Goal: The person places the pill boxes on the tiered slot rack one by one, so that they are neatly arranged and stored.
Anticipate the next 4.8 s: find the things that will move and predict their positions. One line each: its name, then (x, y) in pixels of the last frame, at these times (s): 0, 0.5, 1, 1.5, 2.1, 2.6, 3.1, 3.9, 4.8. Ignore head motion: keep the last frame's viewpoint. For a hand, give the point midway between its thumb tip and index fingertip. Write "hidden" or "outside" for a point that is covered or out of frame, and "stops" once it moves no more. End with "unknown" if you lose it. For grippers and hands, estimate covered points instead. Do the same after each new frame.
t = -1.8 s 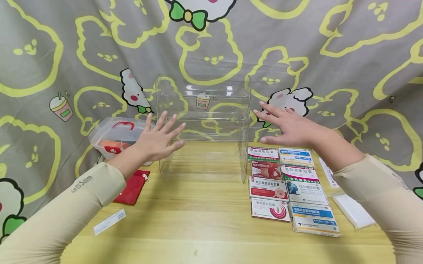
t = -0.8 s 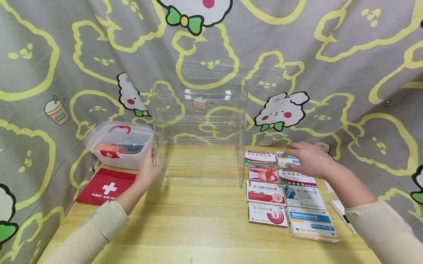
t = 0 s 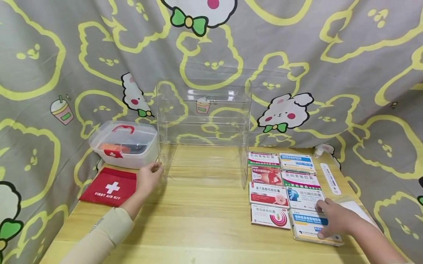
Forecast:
white pill box with blue and orange stripes: (316, 227) (317, 228) (316, 227) (318, 233) (317, 235) (319, 207) (305, 161) (246, 107) (191, 77)
right hand: (319, 225) (324, 230) (326, 227) (327, 229) (334, 227) (344, 203) (331, 161) (270, 102) (210, 66)

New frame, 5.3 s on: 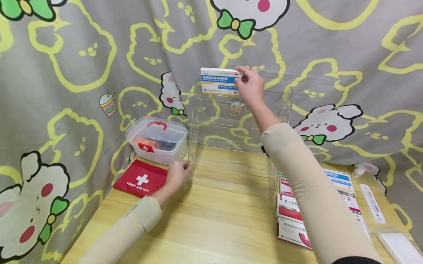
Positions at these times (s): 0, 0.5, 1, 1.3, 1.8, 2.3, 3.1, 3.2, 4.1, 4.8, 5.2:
white pill box with magenta swirl: (294, 233) (294, 233) (294, 233) (294, 233) (294, 233) (294, 233) (294, 233) (294, 233) (299, 232) (299, 240) (298, 222)
right hand: (238, 71) (233, 72) (234, 74) (234, 76) (247, 70) (315, 111) (323, 211) (318, 219) (315, 238) (316, 245) (318, 219)

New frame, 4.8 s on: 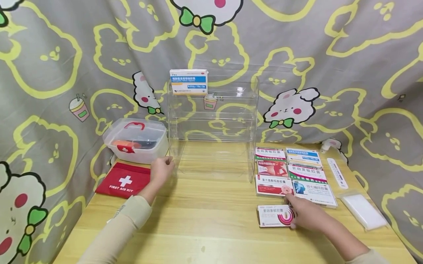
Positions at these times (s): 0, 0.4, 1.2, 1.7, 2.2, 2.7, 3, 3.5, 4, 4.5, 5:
white pill box with magenta swirl: (276, 216) (273, 200) (270, 114) (246, 73) (232, 74) (237, 84) stops
right hand: (288, 216) (287, 194) (291, 112) (266, 69) (246, 67) (249, 71) (249, 72) (252, 81) (247, 80) (269, 110) (287, 167)

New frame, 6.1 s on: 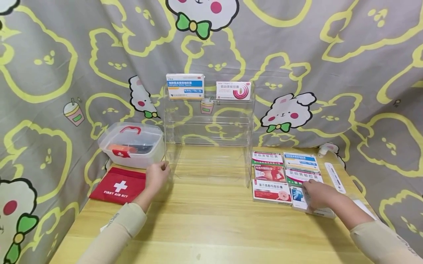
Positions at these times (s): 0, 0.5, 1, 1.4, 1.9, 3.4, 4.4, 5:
white pill box with blue head picture: (308, 202) (310, 206) (312, 205) (313, 201) (302, 156) (195, 104) (182, 109) (185, 110)
right hand: (307, 200) (310, 205) (326, 202) (329, 194) (328, 151) (210, 97) (196, 101) (199, 102)

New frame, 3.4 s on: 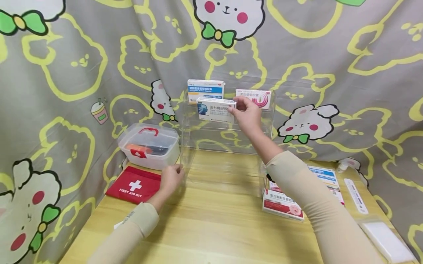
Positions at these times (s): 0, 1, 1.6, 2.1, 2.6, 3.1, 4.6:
white pill box with blue head picture: (216, 109) (202, 114) stops
right hand: (231, 103) (216, 107) (218, 107) (218, 105) (217, 107) (241, 105) (290, 214)

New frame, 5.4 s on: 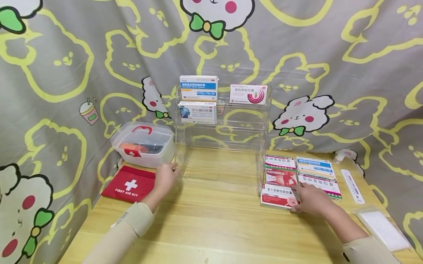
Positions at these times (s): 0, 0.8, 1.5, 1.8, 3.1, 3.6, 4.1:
white and red pill box with round picture: (280, 197) (282, 201) (283, 206) (291, 200) (243, 97) (241, 109) (242, 111)
right hand: (293, 201) (295, 206) (295, 205) (305, 190) (261, 89) (255, 100) (258, 105)

